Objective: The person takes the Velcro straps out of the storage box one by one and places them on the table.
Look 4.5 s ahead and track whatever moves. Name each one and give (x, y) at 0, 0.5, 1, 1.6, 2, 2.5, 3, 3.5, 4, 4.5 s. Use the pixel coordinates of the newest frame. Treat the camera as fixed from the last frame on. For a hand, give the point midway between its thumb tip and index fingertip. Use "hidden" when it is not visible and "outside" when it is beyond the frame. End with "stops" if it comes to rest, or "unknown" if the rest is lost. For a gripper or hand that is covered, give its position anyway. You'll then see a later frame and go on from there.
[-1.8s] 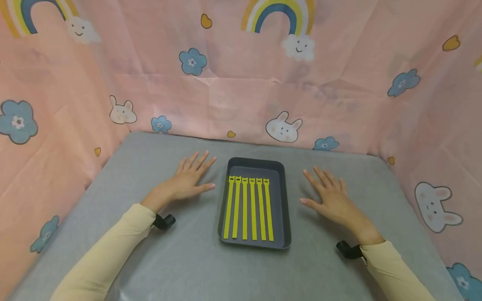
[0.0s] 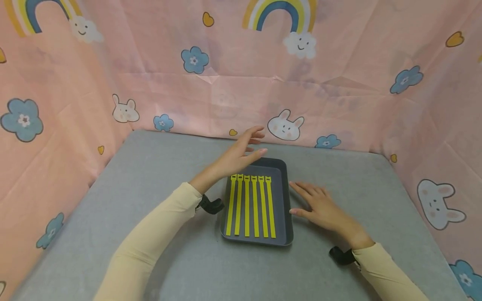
left hand: (271, 139) (281, 146) (282, 164) (278, 173) (278, 177) (278, 179) (279, 179) (280, 179) (281, 178) (285, 177)

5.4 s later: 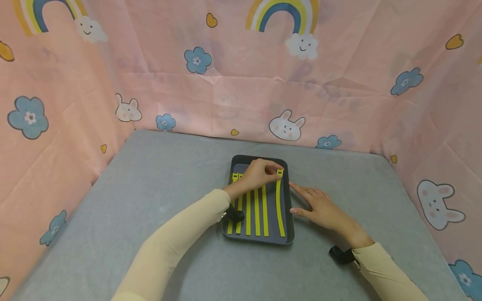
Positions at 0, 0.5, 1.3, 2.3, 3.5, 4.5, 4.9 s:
yellow Velcro strap: (278, 203) (278, 201) (281, 197) (277, 183) (227, 170) (211, 190) (213, 199)
left hand: (288, 173) (287, 174) (291, 166) (288, 154) (233, 137) (223, 158) (228, 168)

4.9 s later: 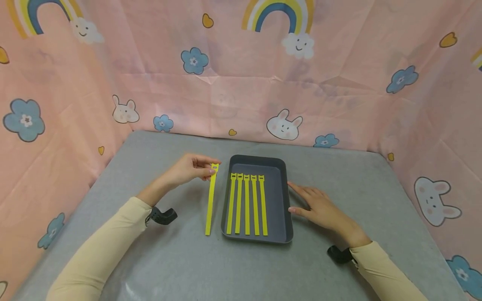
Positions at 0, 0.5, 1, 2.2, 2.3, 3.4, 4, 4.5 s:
left hand: (226, 168) (229, 174) (230, 174) (229, 175) (229, 176) (228, 175) (235, 157) (255, 149)

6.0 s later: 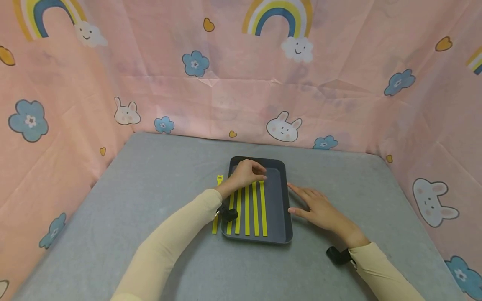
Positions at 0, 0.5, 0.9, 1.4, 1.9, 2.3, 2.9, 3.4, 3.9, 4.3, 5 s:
yellow Velcro strap: (264, 206) (264, 206) (263, 206) (267, 207) (268, 206) (269, 206) (269, 209) (270, 206) (271, 206) (271, 205) (273, 200)
left hand: (273, 175) (270, 177) (270, 179) (273, 180) (274, 180) (276, 177) (276, 180) (278, 176) (279, 175) (280, 174) (285, 170)

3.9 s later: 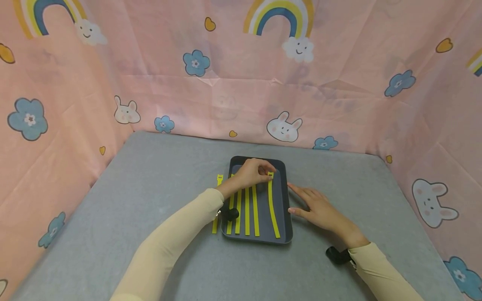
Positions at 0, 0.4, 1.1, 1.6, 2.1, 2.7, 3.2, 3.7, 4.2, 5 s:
yellow Velcro strap: (271, 206) (272, 205) (274, 200) (276, 199) (277, 190) (267, 185) (245, 183) (219, 181) (207, 197) (207, 205)
left hand: (280, 175) (280, 174) (285, 170) (290, 168) (291, 158) (280, 151) (257, 148) (230, 144) (219, 161) (220, 172)

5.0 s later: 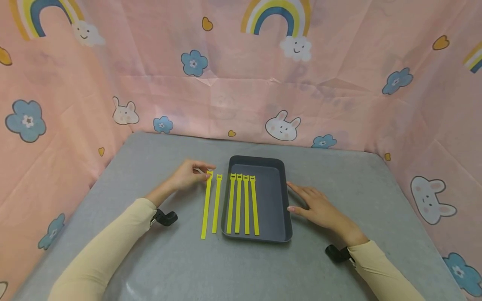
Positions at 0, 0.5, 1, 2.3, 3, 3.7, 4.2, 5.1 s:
left hand: (220, 172) (220, 174) (220, 178) (223, 175) (222, 176) (221, 176) (222, 165) (259, 148)

